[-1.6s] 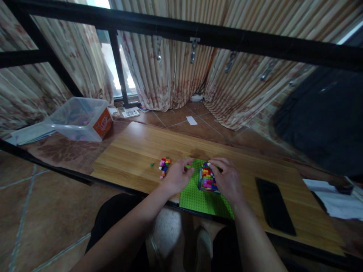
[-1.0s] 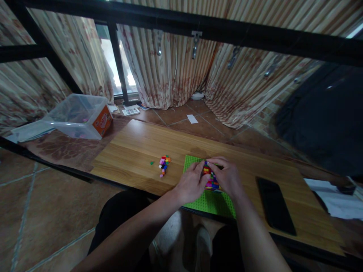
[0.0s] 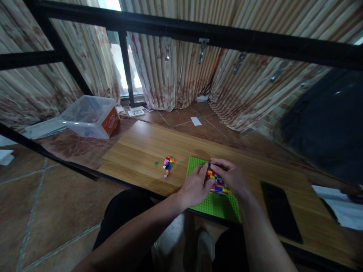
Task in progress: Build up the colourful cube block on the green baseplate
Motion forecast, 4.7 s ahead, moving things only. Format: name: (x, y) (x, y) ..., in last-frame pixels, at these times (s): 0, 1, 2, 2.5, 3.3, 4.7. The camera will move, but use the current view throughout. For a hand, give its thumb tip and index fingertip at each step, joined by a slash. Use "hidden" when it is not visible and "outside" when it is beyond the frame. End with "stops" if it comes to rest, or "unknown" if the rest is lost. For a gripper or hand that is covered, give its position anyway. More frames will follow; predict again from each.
small orange brick: (172, 160) hidden (182, 158) (193, 161) (209, 166) (215, 165)
small dark green brick: hidden hidden hidden (187, 168) (196, 172) hidden
left hand: (214, 181)/(209, 164) (188, 165)/(187, 157) (183, 161)/(186, 159) (192, 162)/(195, 160) (209, 165)/(209, 165) (206, 165)/(206, 168)
right hand: (212, 165)/(211, 161) (218, 161)/(214, 162) (221, 161)/(216, 162) (221, 162)/(215, 162) (213, 167)/(209, 166) (216, 166)/(212, 167)

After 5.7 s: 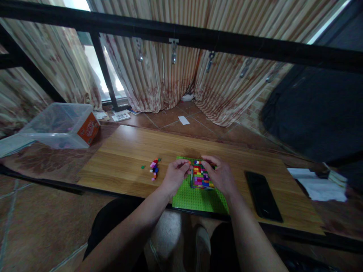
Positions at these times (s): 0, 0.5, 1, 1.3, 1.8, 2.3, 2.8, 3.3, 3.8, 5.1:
small orange brick: hidden (194, 163) (204, 162) (202, 163) (201, 163) (201, 163) hidden hidden hidden (202, 163)
small yellow-orange brick: hidden hidden hidden hidden hidden hidden hidden (194, 166) (195, 171) (210, 160)
left hand: (192, 164)/(192, 165) (198, 164)/(196, 168) (190, 160)/(192, 165) (189, 165)/(192, 165) (191, 169)/(194, 165) (193, 168)/(194, 166) (196, 163)/(196, 167) (197, 165)/(198, 165) (197, 170)/(196, 166) (190, 169)/(195, 168)
right hand: (204, 162)/(200, 158) (196, 165)/(191, 161) (207, 161)/(204, 160) (205, 162)/(201, 163) (203, 162)/(200, 164) (202, 163)/(200, 163) (207, 160)/(204, 157) (197, 167)/(193, 163) (198, 171)/(194, 171) (209, 161)/(210, 160)

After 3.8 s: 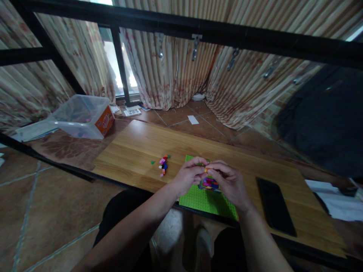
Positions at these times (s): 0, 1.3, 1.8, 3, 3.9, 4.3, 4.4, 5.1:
small yellow-orange brick: (206, 171) (221, 161) (214, 164) (214, 164) hidden hidden hidden (215, 164)
small yellow brick: hidden (199, 169) (200, 169) (200, 170) (203, 165) (204, 166) (205, 165) (217, 164)
left hand: (208, 170)/(207, 166) (200, 169)/(205, 168) (200, 168)/(205, 168) (202, 169)/(206, 169) (207, 167)/(209, 162) (209, 170)/(211, 160) (209, 169)/(212, 162) (194, 172)/(196, 163)
right hand: (209, 171)/(205, 170) (221, 162)/(220, 161) (214, 164)/(213, 163) (215, 165)/(213, 164) (206, 168)/(202, 165) (205, 169)/(202, 166) (208, 168)/(204, 165) (219, 165)/(214, 163)

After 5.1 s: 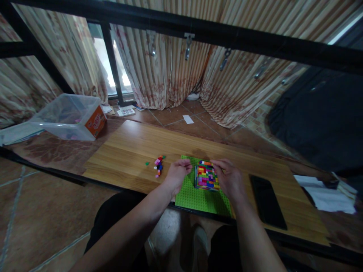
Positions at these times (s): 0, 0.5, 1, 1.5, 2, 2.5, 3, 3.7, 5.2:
small dark green brick: hidden hidden (187, 167) (191, 164) (194, 166) (216, 161) (215, 164) (213, 164) hidden
left hand: (189, 172)/(191, 163) (192, 161)/(194, 164) (190, 158)/(194, 161) (188, 152)/(197, 156) (192, 154)/(203, 158) (194, 158)/(196, 159) (203, 170)/(203, 163) (203, 172)/(202, 163) (157, 174)/(156, 171)
right hand: (214, 164)/(209, 163) (213, 164)/(209, 157) (211, 164)/(208, 156) (202, 167)/(198, 165) (195, 167)/(192, 166) (218, 162)/(214, 158) (216, 163)/(214, 162) (213, 165)/(211, 164) (165, 173)/(160, 169)

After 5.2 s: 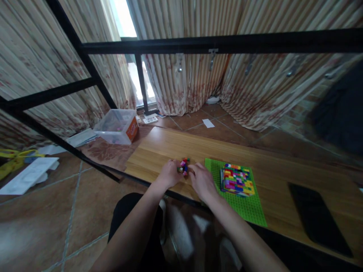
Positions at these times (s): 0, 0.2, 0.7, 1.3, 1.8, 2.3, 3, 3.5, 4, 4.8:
bunch of small multicoloured bricks: (184, 167) (184, 167) (186, 168) (188, 168) (179, 163) (172, 166) (171, 164) (176, 166) (176, 165) (178, 168)
left hand: (183, 174)/(182, 172) (180, 172)/(183, 172) (183, 174)/(187, 168) (186, 172)/(192, 169) (180, 171)/(185, 162) (174, 159)/(176, 159) (170, 156)/(175, 163) (178, 163)/(181, 160) (178, 161)/(180, 158) (178, 157)/(184, 161)
right hand: (191, 173)/(186, 169) (185, 172)/(183, 167) (188, 173)/(184, 171) (191, 173)/(188, 166) (195, 162)/(192, 157) (188, 168)/(185, 167) (192, 167)/(191, 170) (192, 170)/(189, 172) (177, 168)/(173, 168) (185, 166)/(181, 165)

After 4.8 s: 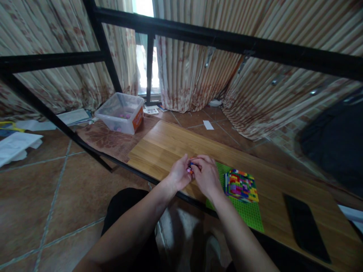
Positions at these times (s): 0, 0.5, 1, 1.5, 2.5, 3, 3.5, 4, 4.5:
bunch of small multicoloured bricks: (189, 167) (193, 166) (191, 165) (188, 167) (187, 167) (174, 158) (176, 160) (181, 163) (187, 161)
left hand: (187, 155)/(196, 160) (199, 159)/(197, 164) (193, 157)/(195, 162) (191, 159)/(193, 161) (191, 159)/(191, 163) (174, 153)/(175, 151) (174, 153)/(178, 155) (179, 155)/(183, 156) (186, 152)/(192, 149)
right hand: (194, 165)/(189, 164) (198, 161)/(197, 160) (199, 160)/(197, 159) (195, 162)/(191, 159) (196, 162)/(191, 161) (193, 165)/(198, 158) (187, 162)/(187, 162) (192, 160)/(191, 158) (199, 158)/(195, 156)

